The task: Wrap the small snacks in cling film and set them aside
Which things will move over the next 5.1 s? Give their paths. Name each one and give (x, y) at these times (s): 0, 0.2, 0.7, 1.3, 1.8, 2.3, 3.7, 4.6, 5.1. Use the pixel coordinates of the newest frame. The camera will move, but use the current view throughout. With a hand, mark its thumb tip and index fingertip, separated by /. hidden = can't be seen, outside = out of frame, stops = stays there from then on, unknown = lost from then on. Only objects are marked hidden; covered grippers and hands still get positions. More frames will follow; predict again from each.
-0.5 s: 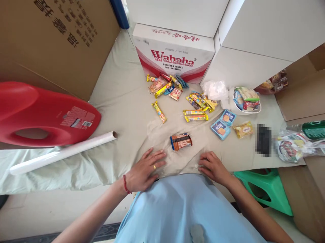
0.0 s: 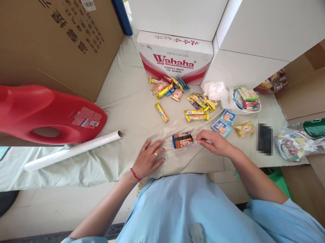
clear cling film sheet: (180, 140) (179, 137) (177, 135) (172, 134) (166, 136) (168, 137) (174, 138) (182, 144) (183, 143)
left hand: (161, 159)/(165, 151) (161, 150)/(164, 149) (163, 148)/(164, 147) (154, 136)/(156, 143) (135, 137)/(136, 136) (177, 143)/(179, 139) (175, 144)/(180, 139) (174, 143)/(180, 139) (177, 142)/(179, 137)
right hand: (199, 142)/(198, 144) (196, 134)/(198, 136) (191, 129)/(194, 130) (181, 132)/(181, 133) (179, 129)/(179, 130) (179, 132)/(178, 132) (171, 132)/(172, 134) (188, 147)/(191, 148) (196, 129)/(198, 126)

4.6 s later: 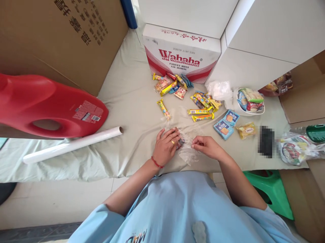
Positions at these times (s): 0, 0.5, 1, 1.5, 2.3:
orange and dark blue snack packet: (179, 142) (178, 138) (177, 136) (173, 137) (170, 135)
clear cling film sheet: (184, 143) (185, 142) (182, 140) (174, 133) (170, 133)
left hand: (176, 142)/(182, 138) (179, 140)/(181, 136) (179, 140)/(180, 135) (173, 140)/(176, 140) (173, 128)/(166, 124)
right hand: (190, 146)/(192, 147) (198, 129)/(200, 126) (186, 136)/(184, 134) (177, 144)/(169, 132) (178, 146)/(173, 146)

